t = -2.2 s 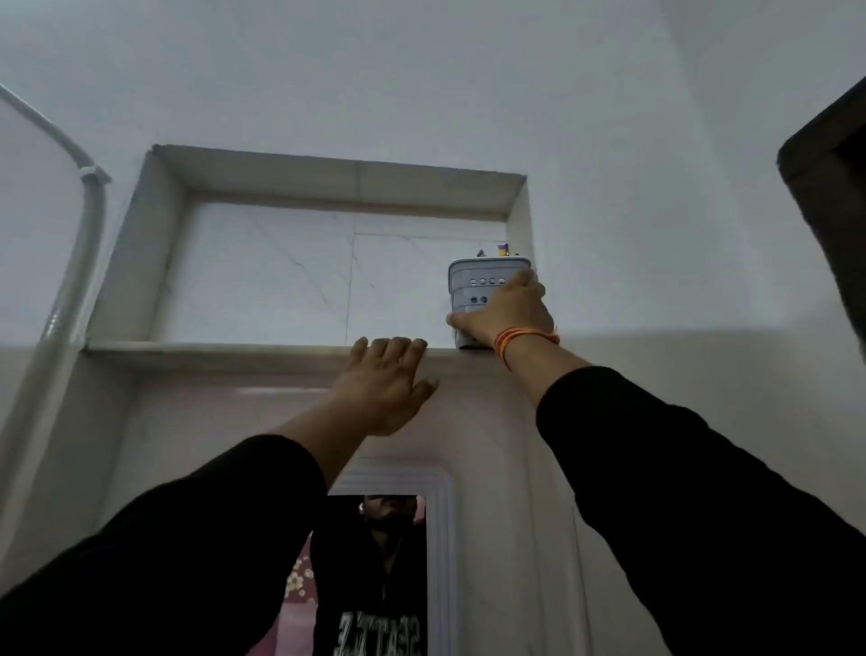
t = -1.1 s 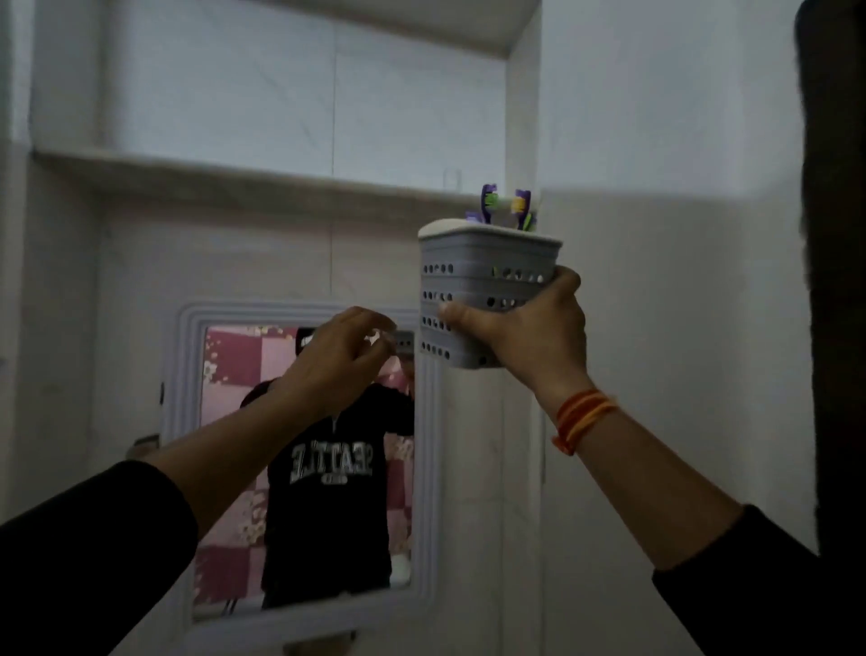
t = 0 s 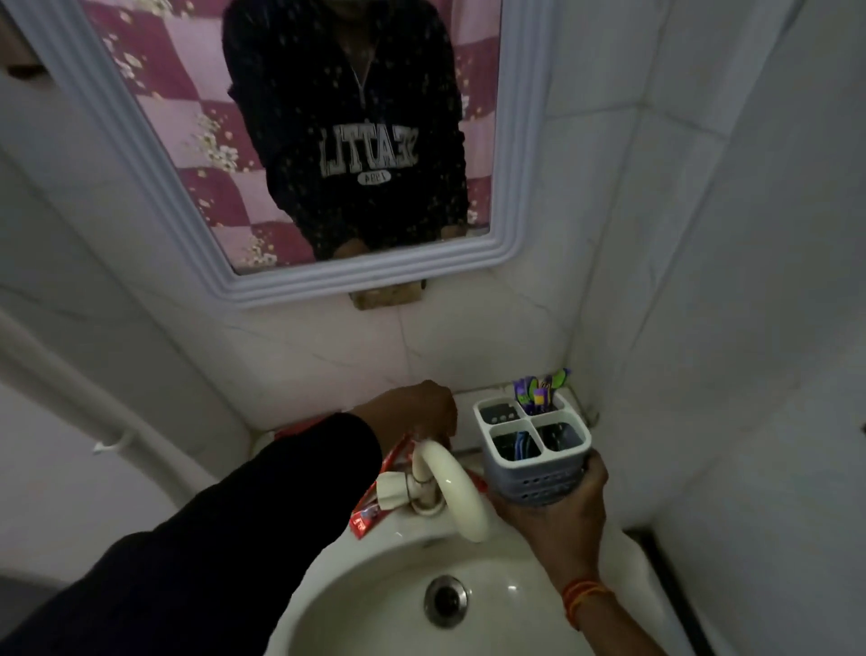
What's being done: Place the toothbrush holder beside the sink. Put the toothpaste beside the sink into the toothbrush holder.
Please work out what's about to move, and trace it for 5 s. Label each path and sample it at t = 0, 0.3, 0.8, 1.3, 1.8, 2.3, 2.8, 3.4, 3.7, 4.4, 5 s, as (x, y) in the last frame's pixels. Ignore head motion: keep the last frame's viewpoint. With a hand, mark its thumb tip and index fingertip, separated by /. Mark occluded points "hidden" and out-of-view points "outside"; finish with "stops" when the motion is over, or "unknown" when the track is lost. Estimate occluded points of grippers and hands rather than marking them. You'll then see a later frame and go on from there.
gray toothbrush holder with toothbrushes: (532, 449) (530, 457) (528, 468) (537, 480) (521, 467) (522, 466) (533, 485) (520, 467) (520, 464) (526, 473) (518, 470)
small red toothpaste tube: hidden hidden (463, 377) (552, 458) hidden hidden hidden hidden hidden hidden hidden
small red toothpaste tube: (416, 410) (416, 410) (416, 410) (416, 410) (429, 403) (486, 371) (560, 468) hidden hidden hidden hidden
large red printed toothpaste tube: (375, 463) (375, 463) (375, 463) (375, 463) (375, 463) (375, 463) (375, 463) (375, 463) (388, 445) (487, 462) (498, 481)

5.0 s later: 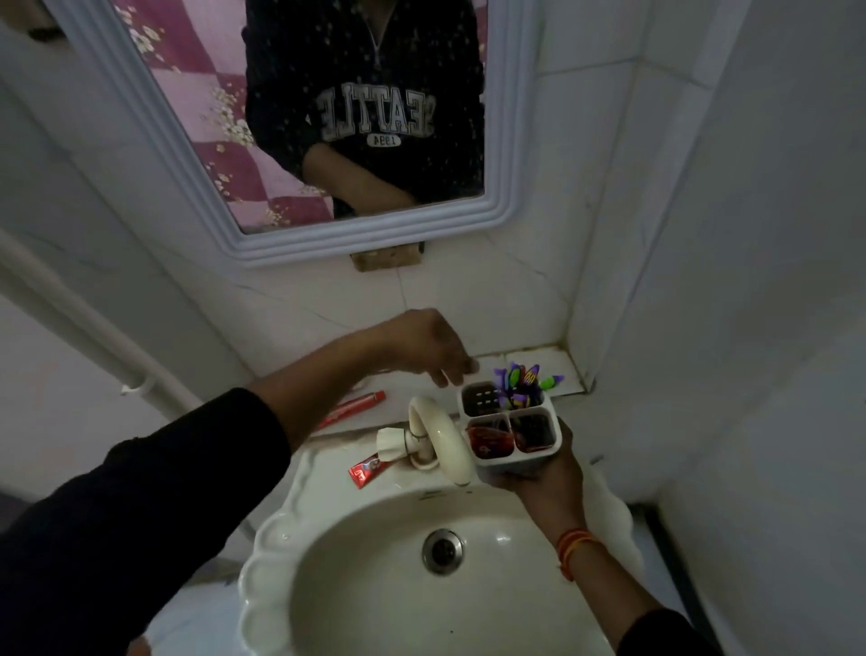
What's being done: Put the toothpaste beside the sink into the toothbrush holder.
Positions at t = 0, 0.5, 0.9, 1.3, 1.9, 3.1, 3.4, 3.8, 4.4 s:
small flattened red toothpaste tube: (369, 468) (367, 473) (391, 415) (454, 343) (498, 427) (481, 419) stops
slim red toothpaste tube: (350, 407) (350, 407) (350, 407) (350, 407) (350, 407) (418, 363) (476, 388) hidden hidden
left hand: (472, 367)/(467, 372) (377, 475)/(376, 450) (374, 414)/(376, 402) (439, 313)/(455, 304) (489, 412)/(504, 403) (417, 377)/(421, 353) (471, 383)/(475, 361) (418, 360)/(410, 362) (344, 403)/(342, 381)
right hand: (514, 443)/(522, 416) (530, 435)/(529, 415) (510, 447)/(531, 415) (519, 445)/(528, 414) (487, 451)/(522, 410) (533, 431)/(529, 416) (508, 445)/(524, 425) (516, 446)/(529, 412) (520, 448)/(529, 417)

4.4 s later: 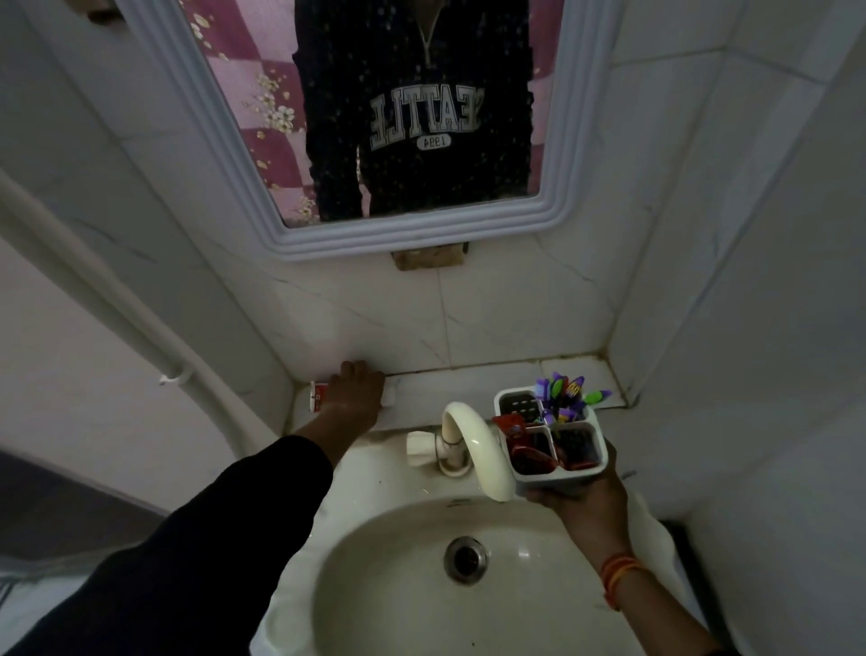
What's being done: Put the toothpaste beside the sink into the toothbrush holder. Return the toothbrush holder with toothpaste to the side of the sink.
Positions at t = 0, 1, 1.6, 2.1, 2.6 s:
gray toothbrush holder with toothbrushes: (551, 442) (553, 448) (549, 444) (562, 420) (574, 366)
large red printed toothpaste tube: (532, 457) (529, 457) (525, 455) (536, 433) (557, 362)
small flattened red toothpaste tube: (514, 429) (509, 425) (505, 424) (516, 402) hidden
red toothpaste tube with white cap: (346, 395) (537, 409) (535, 406) (543, 382) (556, 323)
left hand: (373, 402)/(371, 379) (551, 383)/(541, 376) (528, 393)/(525, 387) (544, 334)/(517, 376) (536, 302)/(538, 319)
right hand: (555, 462)/(567, 430) (571, 445)/(562, 427) (565, 448)/(565, 429) (542, 461)/(576, 412) (572, 394)/(599, 355)

